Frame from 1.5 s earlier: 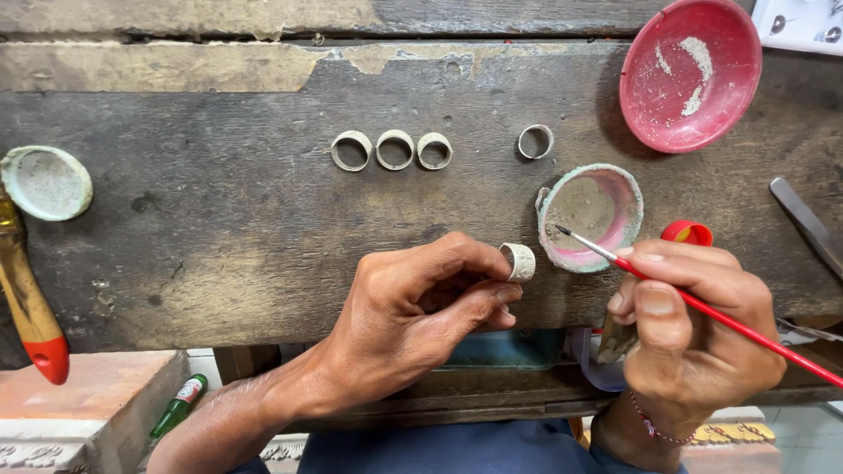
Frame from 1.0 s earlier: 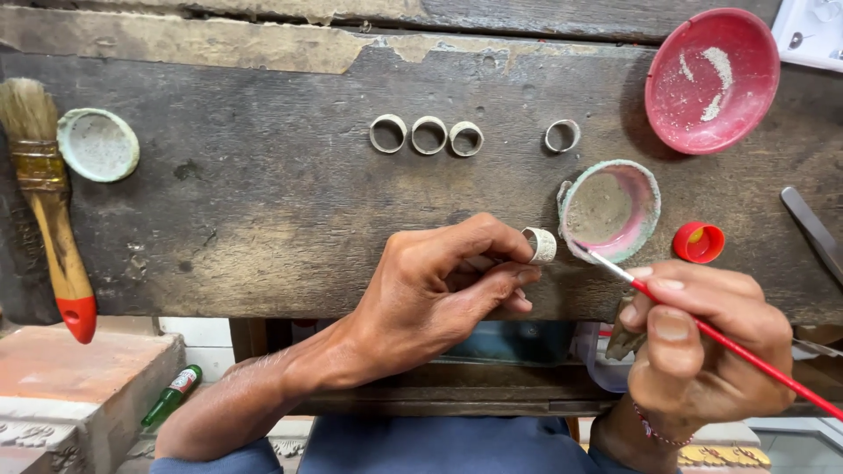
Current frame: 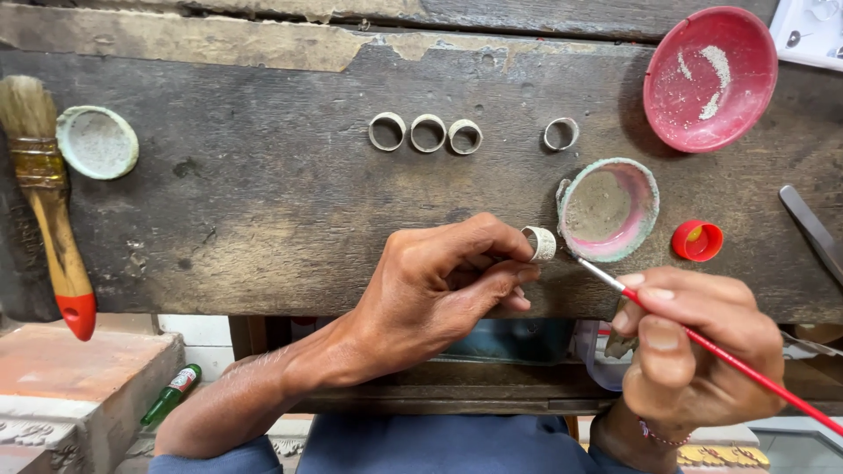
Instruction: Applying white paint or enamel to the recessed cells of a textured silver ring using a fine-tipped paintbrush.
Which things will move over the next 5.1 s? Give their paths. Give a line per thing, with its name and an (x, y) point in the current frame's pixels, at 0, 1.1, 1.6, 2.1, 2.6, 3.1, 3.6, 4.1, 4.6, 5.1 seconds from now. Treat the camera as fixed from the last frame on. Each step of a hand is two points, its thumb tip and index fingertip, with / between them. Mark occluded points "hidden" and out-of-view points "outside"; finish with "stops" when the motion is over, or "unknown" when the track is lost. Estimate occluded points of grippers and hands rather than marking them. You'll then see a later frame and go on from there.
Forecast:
thin red fine-tipped paintbrush: (707, 345) (691, 349) (692, 349) (694, 348) (719, 328) (713, 285) (709, 282) (725, 296) (705, 328) (698, 331)
right hand: (659, 311)/(658, 300) (643, 311)/(636, 304) (647, 314)/(642, 307) (652, 313)/(647, 305) (679, 294)/(674, 285) (670, 260)/(666, 247) (669, 255)/(668, 244) (714, 287)/(699, 272) (675, 304)/(673, 296) (664, 308)/(659, 296)

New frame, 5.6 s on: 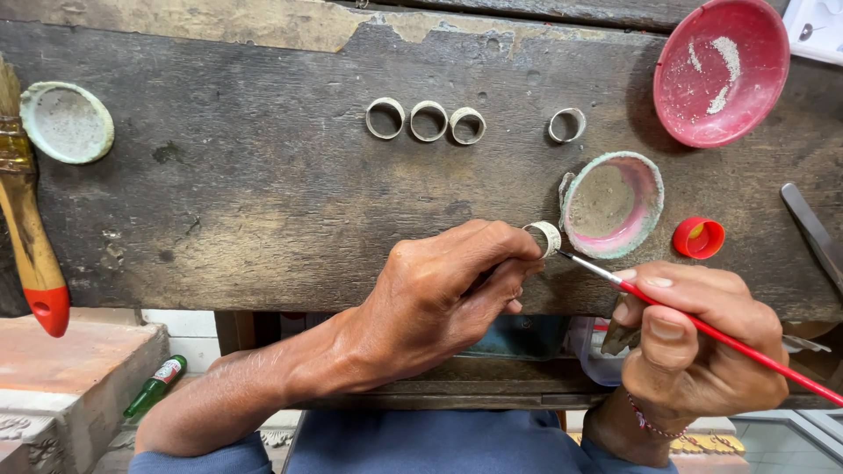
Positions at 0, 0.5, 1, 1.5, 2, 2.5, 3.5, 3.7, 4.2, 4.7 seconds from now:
textured silver ring: (544, 238) (547, 244) (547, 248) (541, 243) (540, 252) (533, 244) (541, 235) (546, 251) stops
thin red fine-tipped paintbrush: (702, 327) (724, 336) (729, 336) (722, 329) (719, 329) (721, 328) (724, 327) (730, 338) (710, 337) (707, 337)
left hand: (524, 265)/(529, 270) (543, 278)/(533, 275) (545, 285)/(528, 271) (542, 280)/(524, 269) (541, 291)/(525, 273) (536, 282)/(520, 273) (523, 266)/(523, 243) (522, 268)/(533, 246) (528, 269)/(541, 251) (529, 272)/(538, 252)
right hand: (669, 301)/(664, 291) (698, 314)/(692, 304) (699, 312)/(691, 301) (692, 306)/(681, 292) (689, 307)/(681, 291) (689, 306)/(679, 289) (694, 306)/(685, 293) (705, 317)/(689, 299) (679, 315)/(669, 301) (671, 311)/(663, 301)

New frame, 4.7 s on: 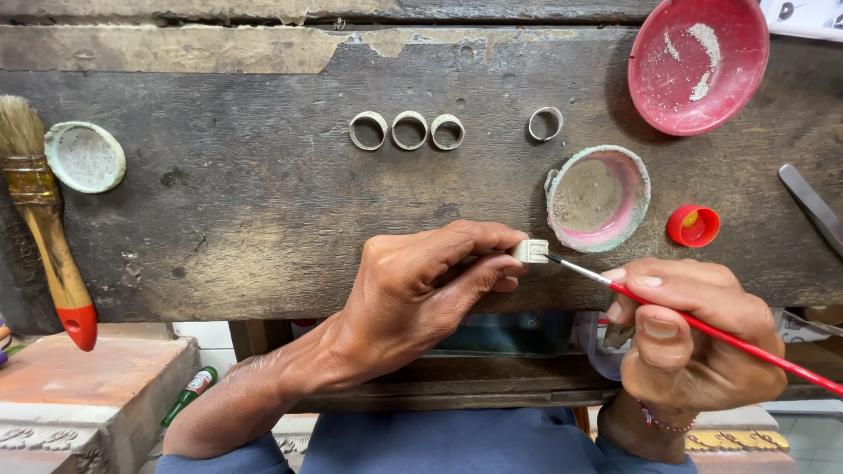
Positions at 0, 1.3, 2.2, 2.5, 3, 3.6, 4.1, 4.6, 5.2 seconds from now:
thin red fine-tipped paintbrush: (695, 323) (710, 292) (692, 283) (692, 284) (699, 325) (686, 332) stops
right hand: (657, 298)/(651, 290) (665, 261)/(667, 253) (646, 246)/(650, 239) (648, 252)/(648, 242) (662, 296)/(663, 290) (643, 298)/(639, 294) stops

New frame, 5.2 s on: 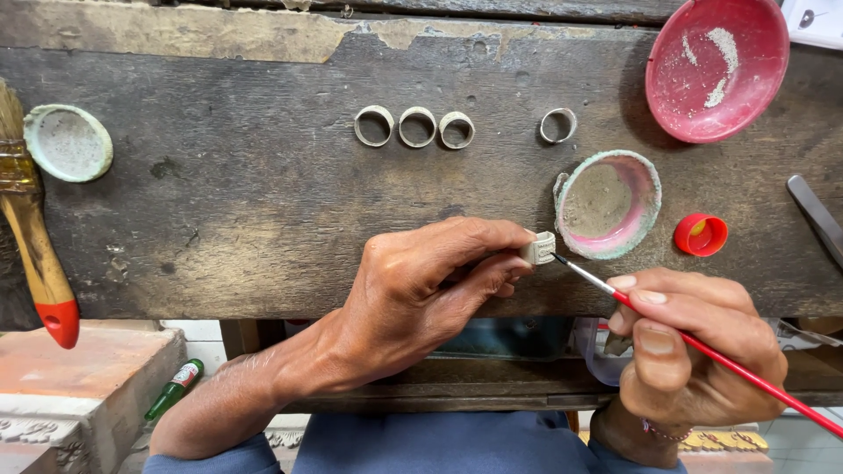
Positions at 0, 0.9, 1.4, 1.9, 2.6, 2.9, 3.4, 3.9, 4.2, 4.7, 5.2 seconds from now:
thin red fine-tipped paintbrush: (695, 344) (692, 343) (693, 346) (691, 348) (683, 344) (684, 346) (692, 347) (703, 350) (709, 361) (706, 374) (693, 375)
right hand: (656, 312)/(649, 302) (652, 309)/(647, 302) (651, 312)/(648, 306) (652, 315)/(644, 307) (647, 315)/(640, 306) (646, 314)/(641, 307) (655, 318)/(651, 306) (663, 316)/(657, 310) (670, 325)/(661, 315) (664, 339)/(666, 326) (655, 344)/(654, 329)

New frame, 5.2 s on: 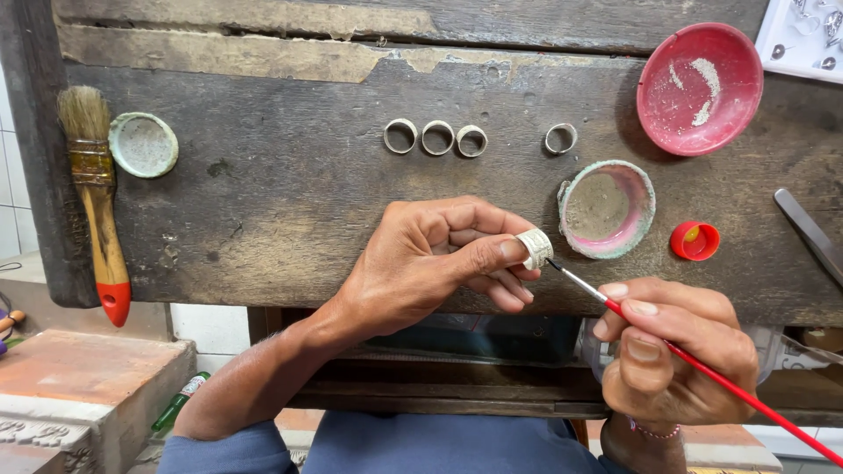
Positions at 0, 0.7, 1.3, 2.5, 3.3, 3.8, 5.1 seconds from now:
thin red fine-tipped paintbrush: (682, 355) (728, 298) (701, 286) (688, 347) (691, 349) (692, 351) (695, 354)
left hand: (519, 250)/(538, 242) (520, 243)/(535, 240) (521, 239)/(535, 234) (531, 241)/(549, 237) stops
right hand: (647, 327)/(647, 317) (679, 261)/(680, 254) (654, 252)/(656, 245) (659, 321)/(661, 314) stops

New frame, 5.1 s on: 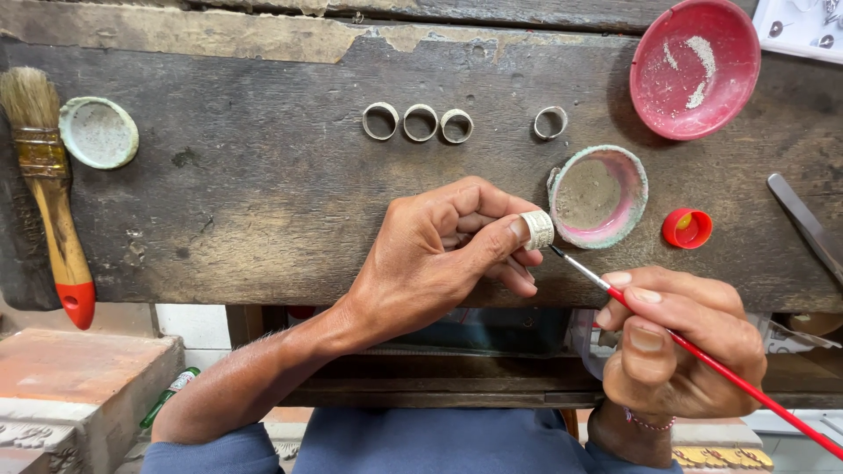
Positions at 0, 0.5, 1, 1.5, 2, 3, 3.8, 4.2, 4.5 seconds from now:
thin red fine-tipped paintbrush: (689, 348) (682, 352) (682, 350) (706, 293) (689, 280) (682, 346) stops
right hand: (652, 317)/(649, 305) (644, 318)/(636, 307) (644, 319)/(642, 307) (655, 255)/(655, 245) (640, 243)/(641, 234) (645, 309)/(643, 305) (642, 308)/(640, 304) (639, 312)/(637, 307) (643, 312)/(643, 304)

